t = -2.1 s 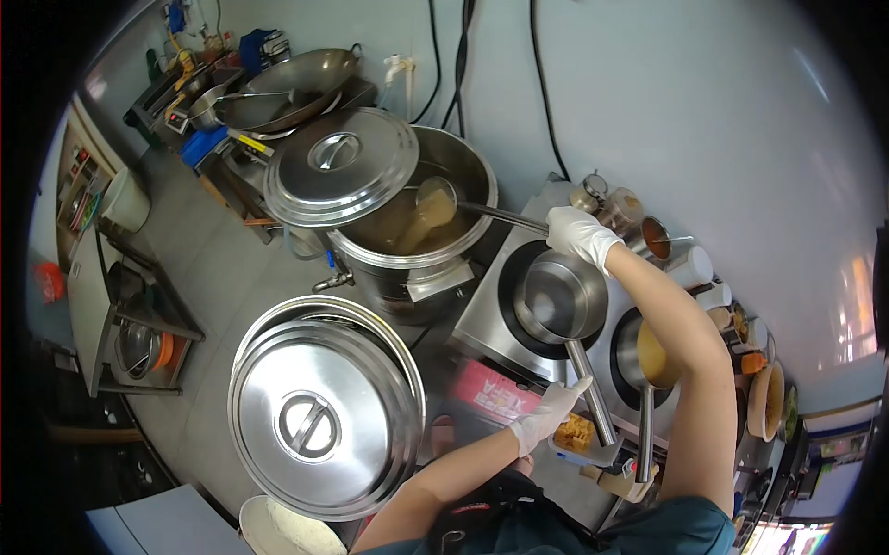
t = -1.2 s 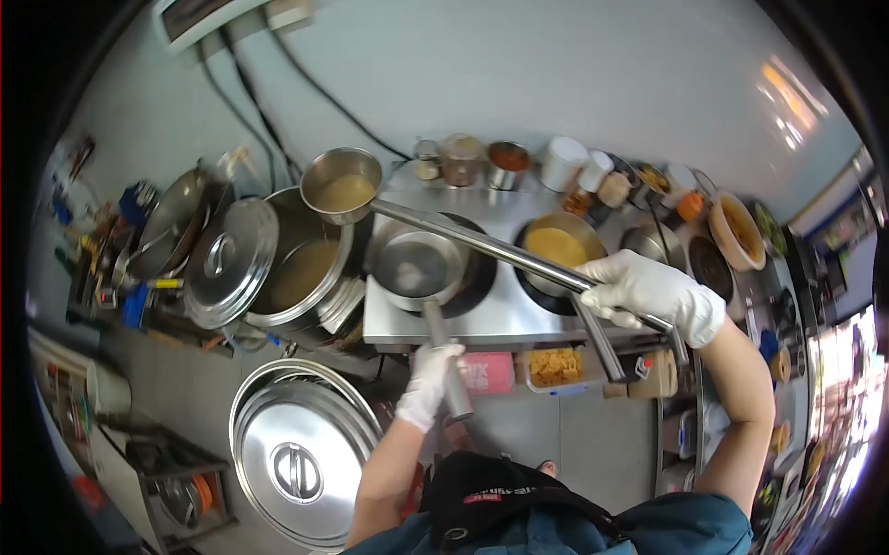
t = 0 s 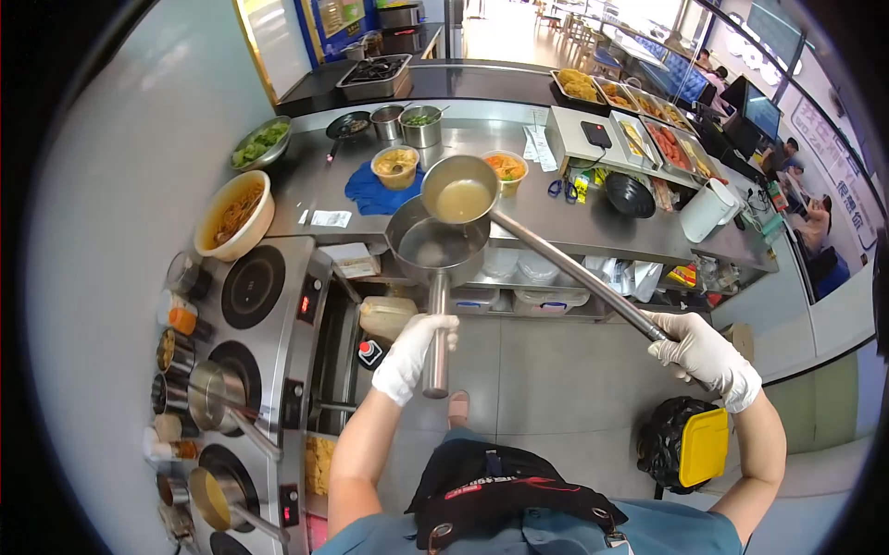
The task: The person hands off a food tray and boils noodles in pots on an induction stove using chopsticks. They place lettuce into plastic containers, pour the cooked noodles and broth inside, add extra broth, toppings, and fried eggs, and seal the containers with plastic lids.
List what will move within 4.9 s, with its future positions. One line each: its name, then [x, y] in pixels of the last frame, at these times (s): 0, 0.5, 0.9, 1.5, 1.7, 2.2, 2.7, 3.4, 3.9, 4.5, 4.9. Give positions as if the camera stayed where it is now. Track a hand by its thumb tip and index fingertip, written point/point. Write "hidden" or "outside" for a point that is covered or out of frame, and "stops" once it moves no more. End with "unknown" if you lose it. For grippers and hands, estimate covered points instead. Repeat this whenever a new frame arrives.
long-handled steel ladle: [461, 191] [517, 119] [510, 122] [506, 121] [507, 120] [495, 110] [308, 265] outside outside hidden hidden
empty steel saucepan: [436, 243] [445, 180] [445, 168] [449, 162] [450, 161] [445, 163] [301, 324] outside outside [201, 513] hidden
left hand: [453, 322]/[453, 325] [447, 257]/[444, 260] [447, 244]/[445, 248] [453, 238]/[453, 242] [455, 236]/[453, 240] [459, 238]/[457, 243] [386, 365]/[383, 365] outside outside [345, 470]/[340, 469] [363, 198]/[361, 194]
right hand: [652, 355]/[636, 319] [625, 237]/[619, 215] [616, 224]/[613, 200] [618, 222]/[615, 193] [618, 222]/[616, 192] [618, 223]/[611, 210] [600, 273]/[576, 250] outside outside [436, 225]/[436, 219] [433, 198]/[436, 193]

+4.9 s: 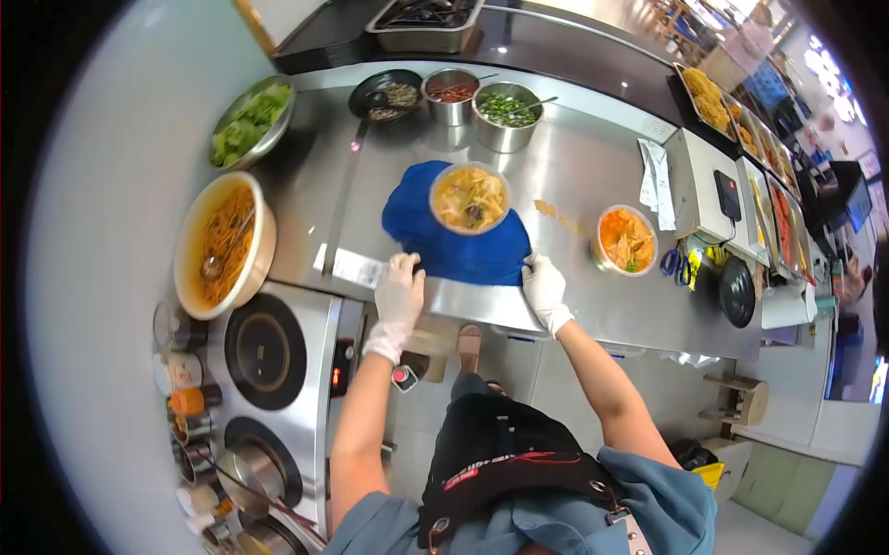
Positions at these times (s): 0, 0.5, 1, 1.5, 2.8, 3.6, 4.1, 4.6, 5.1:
steel pot of chopped scallions: [507, 115] [506, 112] [488, 127] [480, 133] stops
small metal spoon: [536, 104] [528, 106] [490, 130] [505, 132] stops
small metal spoon: [478, 80] [478, 80] [478, 80] [478, 80] [458, 86] [476, 85] [487, 164] [442, 96] [482, 81]
left hand: [420, 276]/[416, 266] [477, 113]/[473, 118] [464, 130]/[456, 130] [450, 134]/[445, 140] [441, 112]/[442, 118] [436, 108]/[435, 113] [397, 135]/[398, 139] [376, 130]/[377, 131] [376, 120]/[375, 118]
right hand: [524, 268]/[528, 258] [553, 90]/[547, 96] [495, 128]/[489, 117] [523, 112]/[512, 119] [480, 79]/[471, 75] [486, 75]/[493, 76] [525, 143]/[513, 141] [449, 72]/[453, 66] [407, 94]/[410, 95]

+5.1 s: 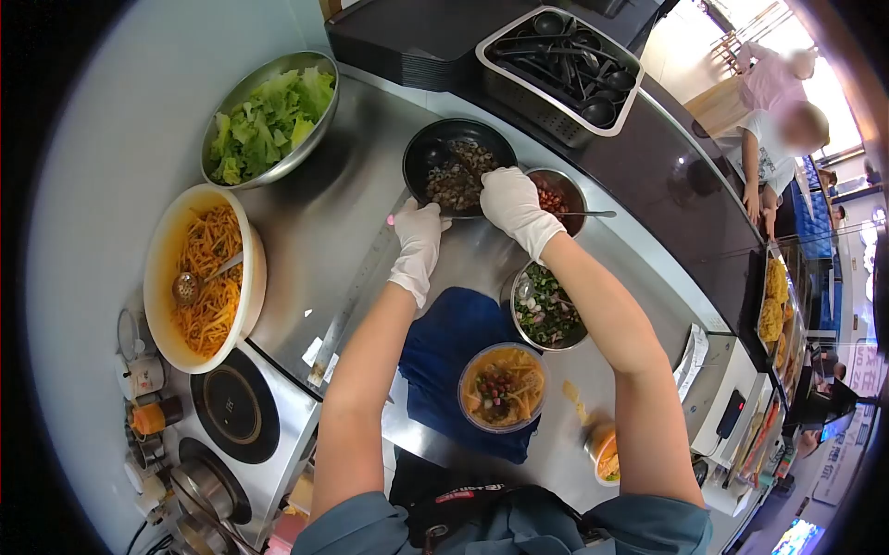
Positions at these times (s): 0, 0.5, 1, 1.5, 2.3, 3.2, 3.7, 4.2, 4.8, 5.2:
steel pot of chopped scallions: [549, 305] [549, 305] [549, 305] [549, 305] [568, 306] [652, 387] [652, 389] [656, 393] [646, 383] [645, 355]
small metal spoon: [584, 310] [584, 310] [584, 310] [584, 310] [595, 314] [663, 414] [656, 468] [650, 430] [654, 435] [670, 377]
black plastic serving spoon: [446, 157] [447, 172] [488, 188] [513, 343] [463, 176] stops
left hand: [435, 204]/[433, 196] [439, 202]/[438, 189] [428, 208]/[427, 206] [405, 247]/[399, 239] [544, 297]/[546, 271] [637, 386]/[654, 358] [637, 393]/[651, 365] [644, 397]/[659, 369] [630, 387]/[644, 360] [630, 359]/[640, 334]
right hand: [491, 191]/[494, 190] [489, 206]/[496, 212] [541, 236]/[547, 245] [592, 398]/[588, 368] [625, 326]/[621, 322] [695, 429]/[681, 428] [671, 499]/[672, 491] [669, 450]/[668, 443] [693, 468]/[686, 462] [700, 417]/[697, 407]

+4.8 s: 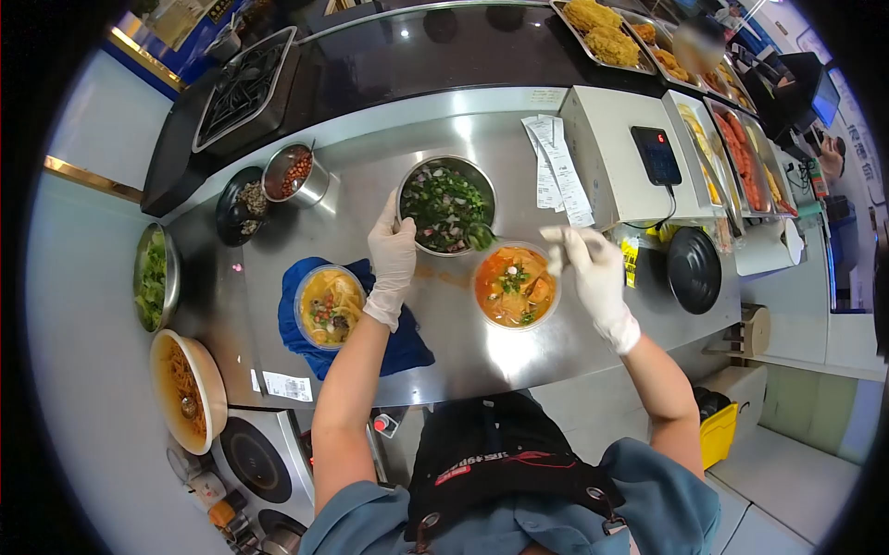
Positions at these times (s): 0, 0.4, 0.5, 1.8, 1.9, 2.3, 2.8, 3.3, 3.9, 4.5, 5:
steel pot of chopped scallions: [446, 205] [419, 186] [399, 176] [370, 154] stops
small metal spoon: [508, 241] [456, 178] [429, 161] [391, 129] stops
steel pot of peanuts: [294, 175] [294, 175] [294, 175] [307, 221] [321, 224] [398, 234] [420, 240] [283, 202] [303, 174] stops
small metal spoon: [306, 155] hidden hidden [339, 212] [353, 214] [447, 223] [524, 258] [311, 194] [320, 153] stops
left hand: [410, 223]/[401, 192] [387, 204]/[380, 180] [370, 196]/[366, 174] [290, 252]/[286, 261] [300, 256]/[296, 265] [372, 265]/[365, 273] [393, 266]/[385, 275] [275, 228]/[272, 233] [271, 234]/[278, 233] [231, 238]/[233, 233] [237, 244]/[239, 240]
right hand: [567, 235]/[550, 236] [482, 179]/[471, 174] [439, 152]/[437, 147] [346, 190]/[335, 201] [363, 188]/[352, 201] [491, 195]/[474, 206] [560, 313]/[543, 303] [309, 166]/[316, 147] [258, 209]/[261, 208] [251, 195]/[255, 194] [253, 200]/[260, 202]

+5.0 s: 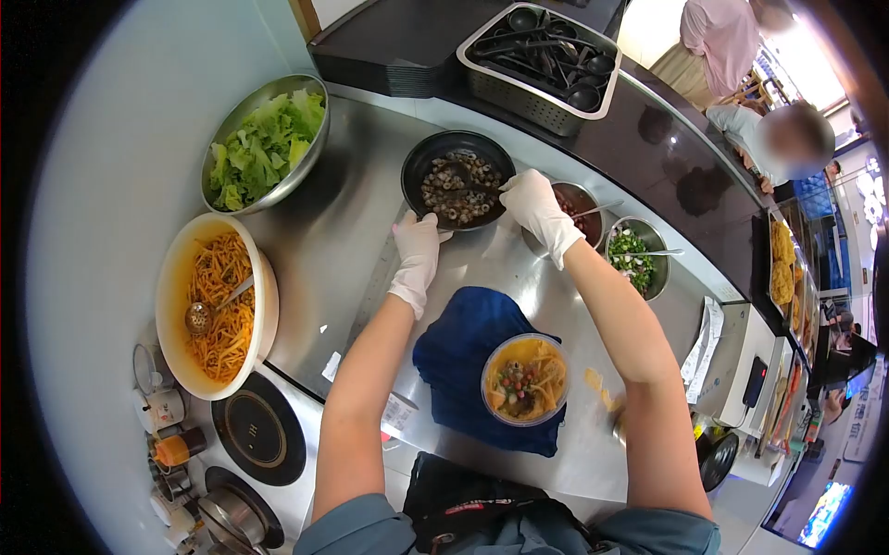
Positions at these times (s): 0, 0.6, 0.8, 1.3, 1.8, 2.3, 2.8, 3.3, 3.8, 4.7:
black plastic serving spoon: [447, 183] [580, 239] [700, 370] [707, 425] [484, 241] hidden hidden hidden hidden hidden
left hand: [433, 212]/[435, 207] [412, 232]/[410, 230] [425, 269]/[419, 251] [457, 362]/[456, 337] [406, 450]/[400, 430] [466, 502]/[467, 495] [511, 459]/[515, 449] [507, 438]/[513, 432] [531, 451]/[534, 447] [568, 490]/[573, 484]
right hand: [506, 193]/[504, 198] [624, 288]/[615, 280] [708, 415]/[706, 400] [699, 467]/[708, 451] [507, 231]/[507, 240] [515, 542]/[512, 541] [535, 464]/[533, 462] [544, 459]/[543, 456] [586, 465]/[584, 464] [580, 494]/[577, 490]

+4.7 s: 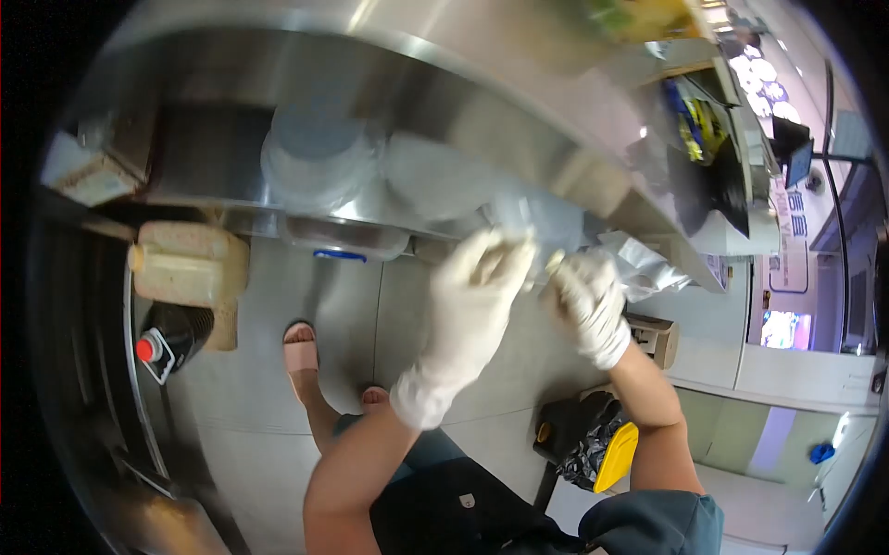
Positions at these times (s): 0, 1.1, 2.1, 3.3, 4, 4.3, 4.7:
clear plastic lid: [535, 229] [632, 196] [696, 180] [695, 180] [695, 180] [695, 180] [716, 171]
metal tongs: hidden [764, 113] [791, 165] hidden [804, 132] [754, 116] [796, 123]
left hand: [526, 252]/[529, 234] [718, 237]/[714, 230] [775, 200]/[775, 182] unknown
right hand: [553, 293]/[546, 266] [767, 145]/[775, 153] [803, 200]/[796, 201] unknown

